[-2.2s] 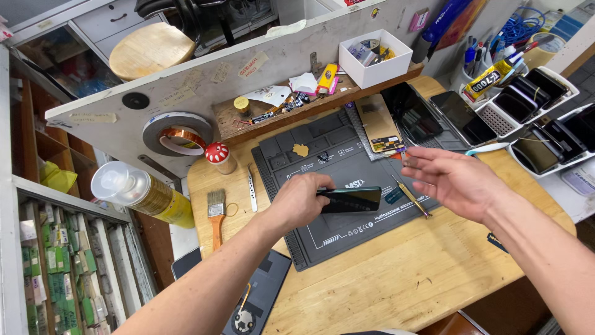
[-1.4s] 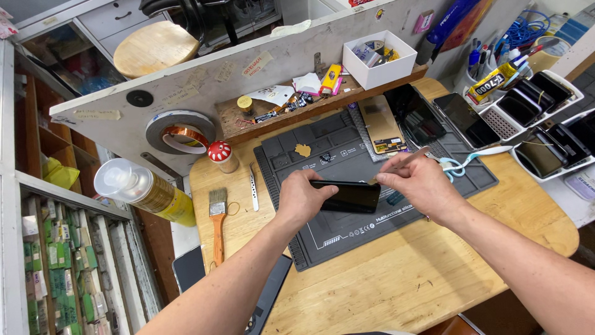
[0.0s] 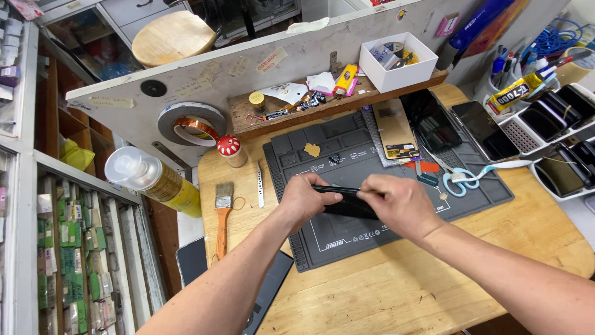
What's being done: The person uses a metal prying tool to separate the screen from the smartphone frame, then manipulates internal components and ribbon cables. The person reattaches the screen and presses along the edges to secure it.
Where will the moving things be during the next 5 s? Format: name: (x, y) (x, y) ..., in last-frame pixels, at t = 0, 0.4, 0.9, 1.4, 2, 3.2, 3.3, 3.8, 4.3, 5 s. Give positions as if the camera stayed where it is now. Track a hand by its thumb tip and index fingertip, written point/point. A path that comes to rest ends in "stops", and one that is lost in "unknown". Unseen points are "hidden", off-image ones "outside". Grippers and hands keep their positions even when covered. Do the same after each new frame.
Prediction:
smartphone: (348, 202) (344, 203) (339, 201) (334, 200) (344, 196) (332, 189) (332, 189) (335, 192) (335, 194) (346, 185)
flat metal prying tool: (392, 198) (379, 196) (361, 172) (344, 191) (369, 161) (396, 145) (398, 145) (383, 184) (388, 169) (396, 148)
left hand: (340, 199)/(331, 196) (337, 201)/(327, 197) (334, 202)/(325, 196) (335, 200)/(324, 199) (324, 189)/(323, 186) (348, 168)/(338, 170) (348, 169)/(337, 170) (355, 170)/(341, 173) (358, 175)/(341, 175) (351, 169)/(349, 173)
right hand: (361, 193)/(367, 191) (361, 199)/(367, 195) (336, 184)/(339, 186) (329, 193)/(331, 190) (340, 170)/(343, 174) (365, 152)/(365, 155) (367, 152)/(367, 155) (356, 176)/(360, 169) (355, 175)/(355, 169) (360, 152)/(362, 157)

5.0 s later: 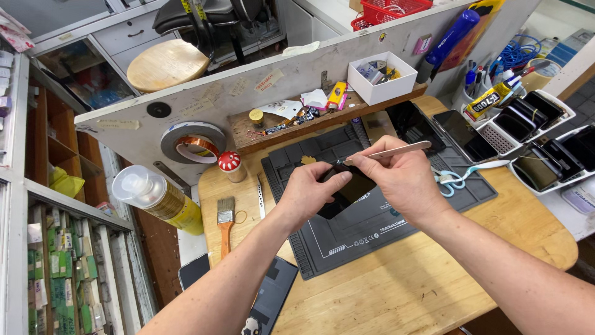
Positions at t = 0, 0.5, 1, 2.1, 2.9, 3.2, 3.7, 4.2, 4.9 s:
smartphone: (344, 191) (335, 191) (333, 208) (333, 212) (333, 211) (309, 202) (310, 201) (330, 213) (334, 194)
flat metal prying tool: (389, 153) (391, 178) (377, 188) (361, 189) (334, 179) (320, 198) (320, 193) (320, 188) (375, 158)
left hand: (349, 175)/(346, 180) (355, 196)/(341, 189) (329, 215)/(323, 198) (323, 211)/(312, 204) (326, 203)/(318, 200) (323, 205)/(314, 203) (315, 206)/(315, 200) (318, 209)/(315, 205) (337, 183)/(318, 175)
right hand: (357, 158)/(358, 163) (367, 184)/(370, 185) (354, 198)/(355, 198) (341, 202)/(344, 202) (320, 189)/(317, 186) (312, 198)/(309, 193) (315, 208)/(305, 199) (308, 198)/(308, 194) (349, 160)/(345, 158)

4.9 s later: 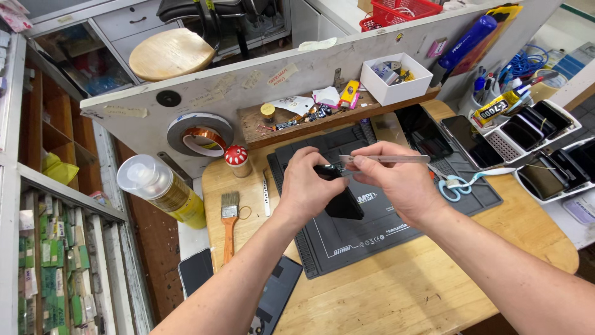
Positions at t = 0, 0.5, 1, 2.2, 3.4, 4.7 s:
smartphone: (340, 194) (346, 193) (352, 198) (345, 187) (327, 224) (326, 220)
flat metal prying tool: (386, 159) (397, 162) hidden (407, 153) hidden (445, 214)
gold precision screwdriver: hidden hidden hidden hidden (409, 192) (369, 195)
left hand: (344, 182)/(325, 174) (356, 185)/(343, 170) (358, 178)/(349, 165) (355, 168)/(325, 136) (337, 205)/(329, 190) (331, 251)/(311, 216)
right hand: (360, 160)/(355, 157) (367, 168)/(362, 165) (359, 171)/(360, 168) (369, 161)/(365, 158) (400, 197)/(403, 194) (370, 188)/(367, 189)

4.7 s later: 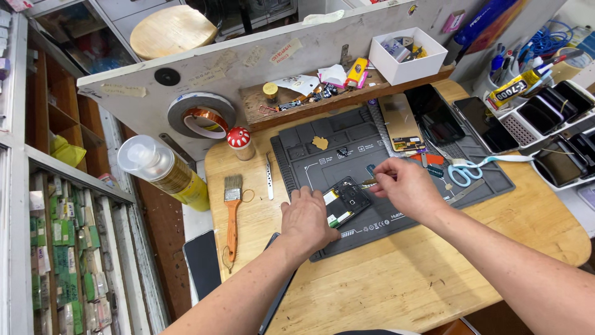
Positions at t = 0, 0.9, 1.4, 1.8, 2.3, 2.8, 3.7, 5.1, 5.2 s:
smartphone: (333, 207) (334, 210) (333, 203) (333, 195) (335, 191) (335, 188) (336, 193) (338, 188) (338, 188)
gold precision screwdriver: (377, 181) (363, 186) hidden hidden hidden hidden (398, 147) (362, 173) (364, 172)
black plastic phone midframe: (346, 199) (348, 200) (348, 195) (347, 188) (347, 185) (347, 182) (335, 172) (296, 138) (296, 138)
left hand: (338, 238)/(317, 202) (336, 236)/(318, 203) (330, 227)/(319, 193) (327, 217)/(318, 183) (325, 212)/(318, 178) (325, 208)/(318, 178) (322, 198)/(313, 158) (335, 175)/(336, 180) (334, 172)/(337, 181)
right hand: (379, 174)/(375, 175) (367, 177)/(361, 172) (356, 172)/(355, 162) (356, 163)/(356, 161) (354, 171)/(355, 156) (369, 165)/(367, 160) (390, 145)/(387, 141) (370, 168)/(365, 170) (371, 167)/(366, 169)

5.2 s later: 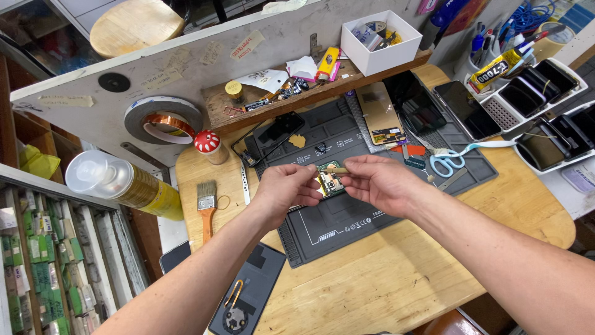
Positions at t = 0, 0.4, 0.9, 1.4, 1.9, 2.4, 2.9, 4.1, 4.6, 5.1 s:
smartphone: (314, 187) (314, 187) (314, 187) (311, 191) (309, 191) (312, 175) (301, 171) (328, 176) (330, 184) (333, 182)
gold precision screwdriver: (337, 170) (378, 170) (388, 181) (384, 183) (384, 183) hidden hidden hidden hidden hidden
left hand: (312, 170)/(316, 178) (267, 143)/(267, 140) (268, 146)/(266, 138) (310, 211)/(299, 177) (305, 180)/(305, 182) (303, 164)/(303, 165) (296, 162)/(293, 163) (324, 174)/(323, 171) (328, 178)/(324, 174) (323, 173)/(325, 172)
right hand: (351, 162)/(346, 164) (391, 164)/(384, 170) (390, 189)/(394, 185) (366, 198)/(365, 200) (352, 199)/(342, 200) (345, 179)/(333, 181) (343, 202)/(346, 195) (350, 150)/(350, 120) (350, 158)/(342, 126) (351, 144)/(355, 109)

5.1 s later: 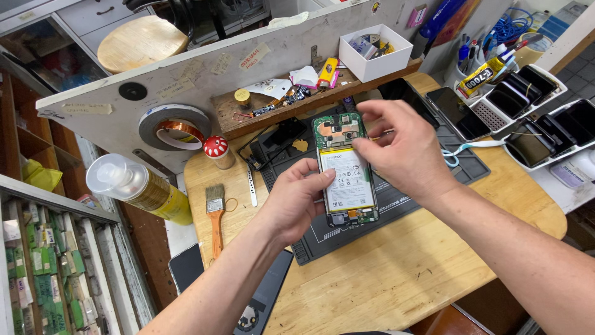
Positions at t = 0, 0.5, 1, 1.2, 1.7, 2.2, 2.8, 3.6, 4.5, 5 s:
smartphone: (346, 170) (351, 181) (352, 188) (352, 188) (348, 180) (342, 183) (342, 189) (341, 182) (338, 185) (338, 187)
left hand: (332, 169)/(333, 169) (325, 140)/(326, 136) (326, 145)/(329, 147) (328, 146)/(330, 145) (347, 179)/(345, 153) (343, 184)/(344, 161) (341, 185)/(344, 165) (338, 180)/(341, 157) (340, 184)/(341, 160) (338, 188)/(340, 168)
right hand: (357, 140)/(360, 108) (360, 145)/(349, 131) (359, 138)/(350, 138) (361, 136)/(353, 140) (360, 139)/(356, 114) (356, 141)/(361, 135) (360, 147)/(356, 130) (360, 148)/(356, 130) (357, 147)/(363, 143) (356, 152)/(352, 134)

